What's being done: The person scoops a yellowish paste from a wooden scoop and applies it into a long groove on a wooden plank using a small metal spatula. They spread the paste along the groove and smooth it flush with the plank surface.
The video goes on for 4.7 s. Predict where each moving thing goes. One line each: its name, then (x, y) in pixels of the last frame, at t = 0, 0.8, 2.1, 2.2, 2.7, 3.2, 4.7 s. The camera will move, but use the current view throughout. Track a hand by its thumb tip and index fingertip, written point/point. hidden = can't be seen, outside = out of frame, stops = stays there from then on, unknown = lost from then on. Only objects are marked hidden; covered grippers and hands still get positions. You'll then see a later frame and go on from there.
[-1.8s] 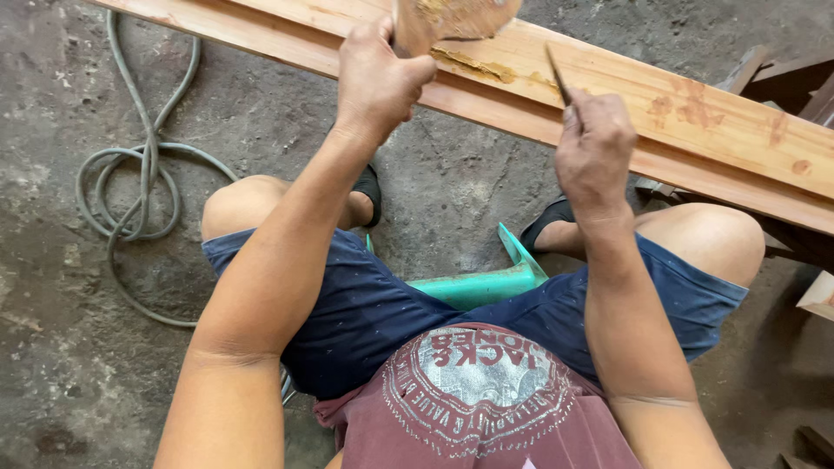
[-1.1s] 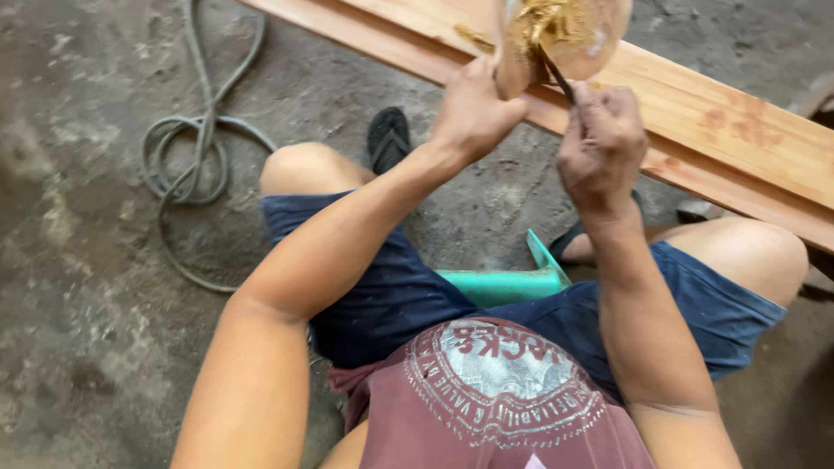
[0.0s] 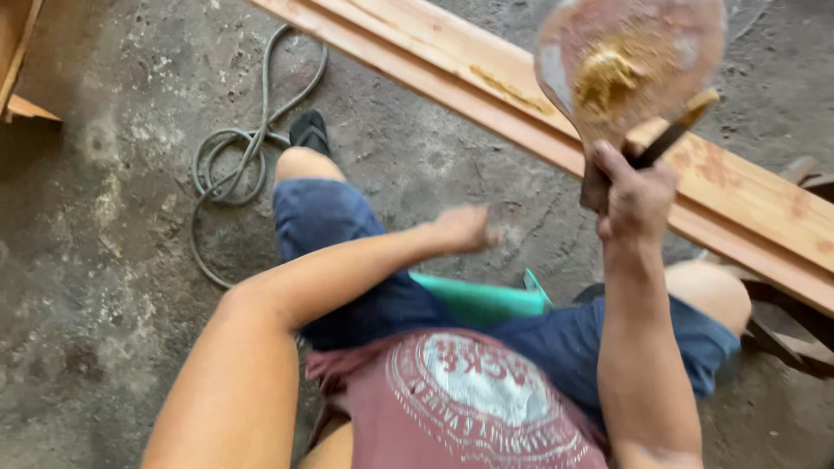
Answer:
wooden paddle scoop with yellow paste: (628, 65) (508, 2) hidden hidden hidden hidden outside
small metal spatula: (670, 135) (542, 53) (411, 61) (399, 46) (393, 24) (385, 25) hidden
green plastic stool: (482, 300) (390, 235) (364, 218) stops
left hand: (507, 236)/(483, 220) (380, 226)/(363, 233) outside outside outside outside outside
right hand: (598, 141)/(627, 144) (497, 62)/(504, 61) (414, 79)/(414, 75) (404, 62)/(404, 52) (405, 38)/(397, 24) (399, 39)/(389, 23) outside

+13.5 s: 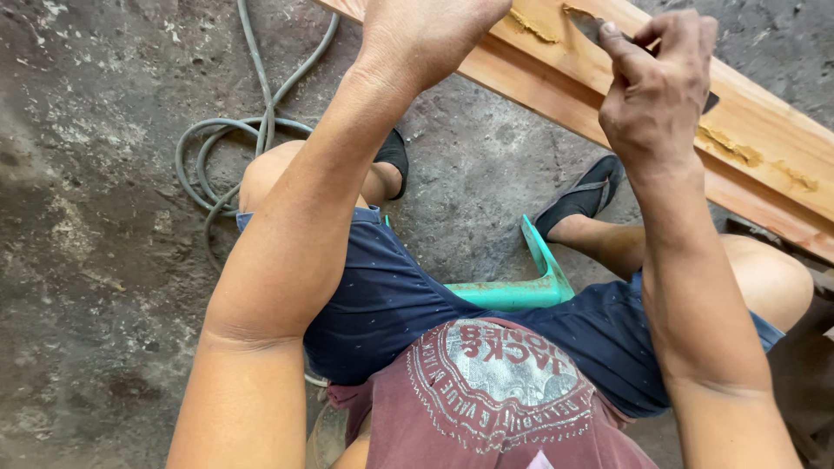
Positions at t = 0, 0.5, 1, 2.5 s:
small metal spatula: (593, 29) (540, 46) (598, 65) (666, 22)
right hand: (628, 61)/(603, 36) (576, 83)/(548, 55) (620, 97)/(606, 73) (686, 62)/(690, 36)

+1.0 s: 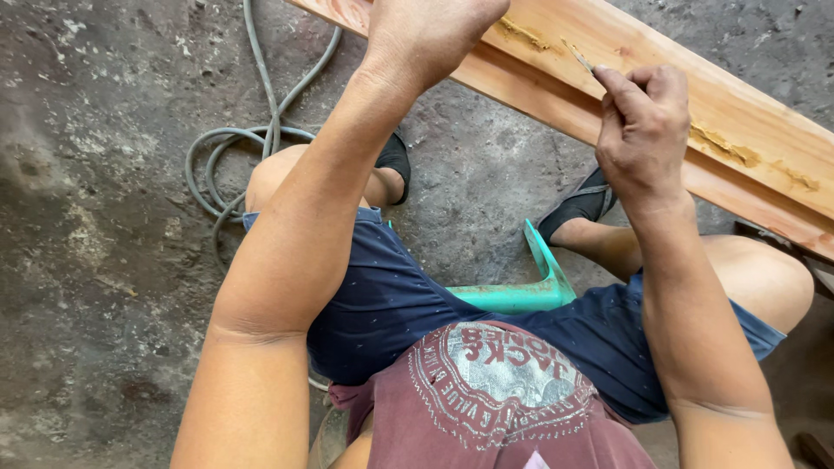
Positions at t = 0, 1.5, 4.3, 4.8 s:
small metal spatula: (590, 69) (653, 26) (584, 86) (470, 63)
left hand: (485, 2)/(481, 8) (556, 75)/(538, 48) unknown
right hand: (613, 100)/(598, 77) (675, 64)/(677, 39) (590, 127)/(594, 87) (477, 96)/(477, 55)

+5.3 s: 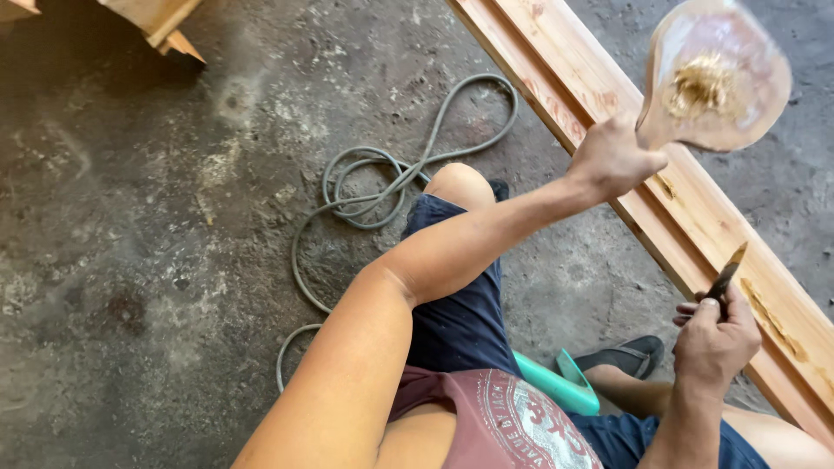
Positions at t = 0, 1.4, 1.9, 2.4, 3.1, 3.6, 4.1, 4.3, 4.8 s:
wooden paddle scoop with yellow paste: (714, 81) (635, 173) (660, 160) (676, 147) outside outside outside outside outside
small metal spatula: (726, 276) (691, 282) (728, 292) (766, 283) outside outside outside outside outside
left hand: (654, 156)/(638, 153) (612, 236)/(587, 219) (628, 229)/(601, 217) (637, 221)/(610, 217) (376, 51)/(364, 61) (321, 27)/(306, 41) outside outside outside
right hand: (714, 294)/(710, 275) (681, 311)/(678, 293) (713, 334)/(714, 317) (757, 315)/(764, 299) (687, 23)/(677, 2) outside outside outside outside

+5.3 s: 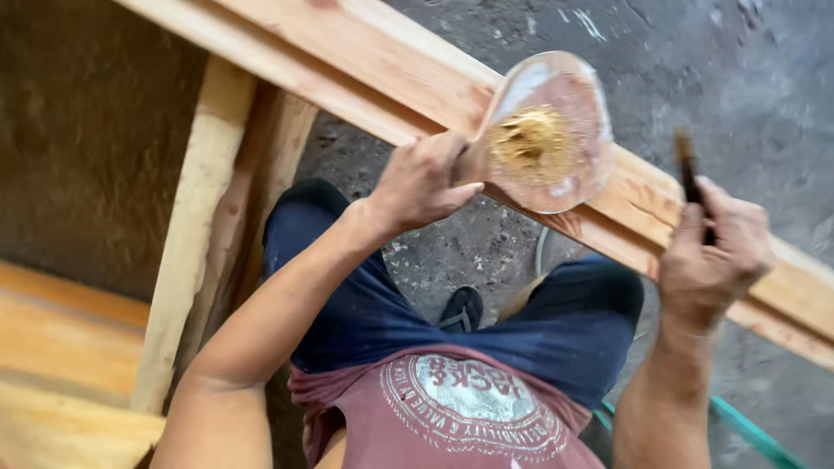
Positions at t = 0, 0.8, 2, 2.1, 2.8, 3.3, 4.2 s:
wooden paddle scoop with yellow paste: (545, 134) (603, 183) (596, 123) (597, 124) (598, 127) (594, 125) (586, 125)
small metal spatula: (689, 180) (579, 238) (643, 223) (644, 228) (653, 229) (680, 230) (623, 219)
left hand: (467, 183)/(460, 155) (526, 220)/(528, 184) (542, 120)/(535, 88) (542, 120)/(534, 88) (542, 121)/(531, 95) (541, 118)/(534, 90) (543, 117)/(540, 88)
right hand: (697, 210)/(701, 185) (598, 271)/(598, 251) (664, 254)/(658, 232) (660, 253)/(657, 233) (662, 247)/(657, 233) (696, 253)/(689, 242) (627, 253)/(637, 231)

